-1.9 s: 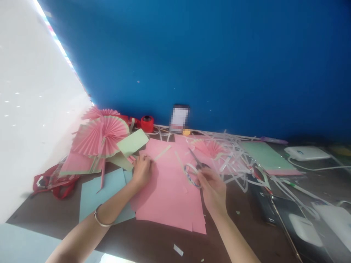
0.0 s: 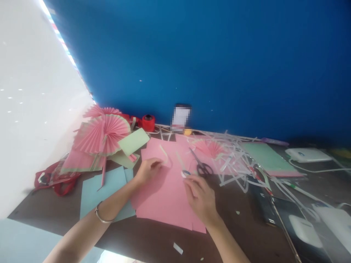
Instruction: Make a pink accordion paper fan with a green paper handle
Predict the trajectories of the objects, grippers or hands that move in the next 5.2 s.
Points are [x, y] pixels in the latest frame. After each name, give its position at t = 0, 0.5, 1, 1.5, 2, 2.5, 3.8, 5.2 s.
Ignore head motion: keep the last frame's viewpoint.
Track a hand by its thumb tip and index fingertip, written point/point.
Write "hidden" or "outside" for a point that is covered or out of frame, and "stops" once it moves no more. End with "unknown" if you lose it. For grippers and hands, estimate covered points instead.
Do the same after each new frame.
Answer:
narrow green paper strip: [164, 154] [174, 166] [176, 168] [176, 168] [176, 166] [174, 164] [178, 169] [177, 172]
left hand: [162, 164]/[164, 165] [169, 177]/[173, 171] [167, 182]/[175, 176] [166, 182]/[175, 177] [167, 182]/[177, 175] [166, 179]/[175, 174] [174, 180]/[177, 176] [161, 172]/[176, 171]
right hand: [188, 183]/[183, 180] [180, 179]/[175, 180] [177, 179]/[175, 181] [177, 179]/[175, 181] [177, 179]/[174, 181] [180, 179]/[176, 175] [183, 181]/[177, 178] [184, 181]/[181, 178]

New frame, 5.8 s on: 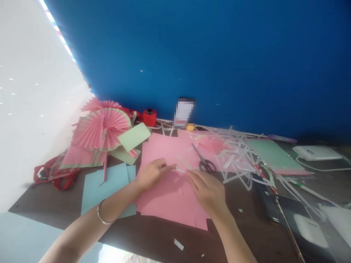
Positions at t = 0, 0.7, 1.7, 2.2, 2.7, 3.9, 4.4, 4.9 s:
roll of double-sided tape: [191, 174] [189, 180] [186, 176] [179, 177] [179, 177] [183, 178] [184, 178] [186, 174]
narrow green paper strip: [180, 167] [174, 170] [172, 165] [173, 169] [171, 167] [173, 169] [169, 164] [169, 164]
left hand: [164, 169]/[175, 167] [171, 165]/[175, 169] [166, 161]/[169, 157] [172, 169]/[179, 166] [173, 171]/[180, 166] [168, 163]/[176, 165] [160, 153]/[166, 153] [160, 152]/[166, 152]
right hand: [191, 176]/[187, 173] [188, 176]/[186, 174] [186, 179]/[184, 175] [181, 182]/[178, 176] [180, 181]/[177, 175] [178, 180]/[175, 174] [183, 179]/[177, 173] [183, 179]/[175, 173]

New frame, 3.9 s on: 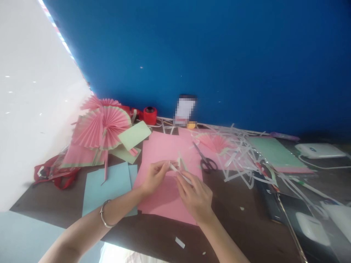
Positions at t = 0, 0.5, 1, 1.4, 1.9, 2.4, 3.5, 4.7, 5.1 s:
roll of double-sided tape: [184, 177] [186, 177] [187, 173] [187, 172] [187, 171] [186, 172] [188, 171] [186, 169] [186, 169]
narrow green paper strip: [174, 167] [171, 162] [170, 163] [171, 164] [170, 162] [167, 165] [168, 162] [160, 158] [160, 157]
left hand: [170, 162]/[177, 164] [161, 151]/[167, 152] [161, 151]/[167, 151] [161, 151]/[168, 151] [160, 151]/[167, 151] [169, 159]/[175, 156] [172, 164]/[175, 158] [166, 159]/[168, 155] [165, 159]/[168, 155]
right hand: [180, 179]/[176, 173] [184, 178]/[178, 172] [184, 177]/[176, 171] [186, 177]/[176, 171] [187, 176]/[176, 170] [187, 177]/[176, 171] [186, 177]/[177, 170] [181, 176]/[173, 169] [182, 176]/[174, 168]

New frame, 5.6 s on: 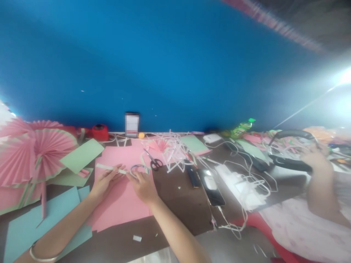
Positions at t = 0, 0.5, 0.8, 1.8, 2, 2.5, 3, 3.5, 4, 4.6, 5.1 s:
roll of double-sided tape: [139, 171] [139, 170] [139, 169] [135, 170] [135, 170] [139, 170] [136, 172] [135, 173] [154, 158] [161, 159] [160, 159]
narrow green paper strip: [112, 169] [112, 168] [112, 167] [110, 165] [110, 167] [119, 160] [121, 171] [104, 178] [108, 174] [97, 165] [106, 165]
left hand: [117, 168]/[121, 164] [117, 168]/[121, 165] [117, 166]/[121, 163] [117, 165]/[123, 163] [118, 166]/[124, 166] [116, 171]/[112, 161] [124, 180]/[131, 179] [125, 179]/[128, 180] [107, 160]/[112, 159] [113, 175]/[120, 166] [139, 161]/[137, 163]
right hand: [134, 178]/[126, 173] [134, 177]/[127, 173] [135, 177]/[126, 172] [137, 176]/[128, 171] [134, 177]/[130, 170] [137, 173]/[134, 173] [134, 176]/[131, 177] [132, 178]/[128, 177] [152, 166]/[152, 161] [156, 164]/[161, 154] [155, 163]/[158, 154]

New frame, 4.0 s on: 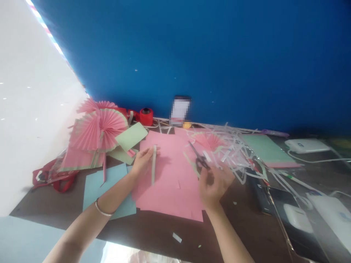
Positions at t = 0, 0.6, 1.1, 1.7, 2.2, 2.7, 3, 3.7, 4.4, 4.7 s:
roll of double-sided tape: [211, 161] [218, 163] [216, 162] [212, 156] [211, 165] [215, 172] [200, 171] [193, 165] [187, 163] [187, 163]
narrow green paper strip: [154, 164] [144, 151] [151, 152] stops
narrow green paper strip: [192, 164] [192, 164] [192, 164] [193, 162] [194, 173] [193, 165] [188, 162] [183, 160] [179, 158] [179, 158]
left hand: [153, 148]/[156, 147] [156, 164]/[163, 157] [183, 156]/[180, 158] [185, 146]/[183, 149] [183, 157]/[181, 160] [181, 157]/[179, 159] [182, 157]/[179, 160] [180, 158]/[178, 159] [178, 156]/[177, 158] [177, 156]/[177, 158]
right hand: [205, 169]/[209, 164] [209, 166]/[219, 157] [207, 165]/[214, 155] [204, 165]/[208, 153] [208, 163]/[212, 155] [212, 165]/[211, 159] [195, 168]/[188, 161] [190, 162]/[183, 156] [185, 161]/[181, 162] [185, 161]/[181, 162]

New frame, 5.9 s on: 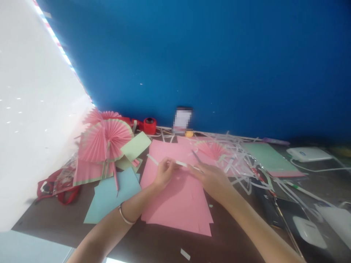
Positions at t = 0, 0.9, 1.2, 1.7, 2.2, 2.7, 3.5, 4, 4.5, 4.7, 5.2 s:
roll of double-sided tape: [196, 169] [205, 169] [204, 169] [205, 170] [201, 176] [199, 176] [195, 176] [196, 170] [197, 168] [198, 167] [200, 165]
narrow green paper strip: [183, 164] [186, 164] [185, 164] [186, 164] [184, 169] [185, 172] [179, 178] [176, 178] [178, 166] [179, 165] [179, 161]
left hand: [177, 159]/[175, 164] [174, 157]/[170, 163] [174, 157]/[170, 162] [174, 158]/[170, 163] [172, 158]/[177, 160] [175, 165]/[181, 157] unknown
right hand: [197, 171]/[187, 166] [210, 171]/[197, 167] [207, 170]/[197, 167] [209, 172]/[198, 167] [203, 172]/[193, 170] [199, 165]/[193, 164] [195, 166]/[189, 165] [197, 162]/[190, 160] [197, 159]/[190, 159] [197, 158]/[191, 156] [199, 156]/[193, 155]

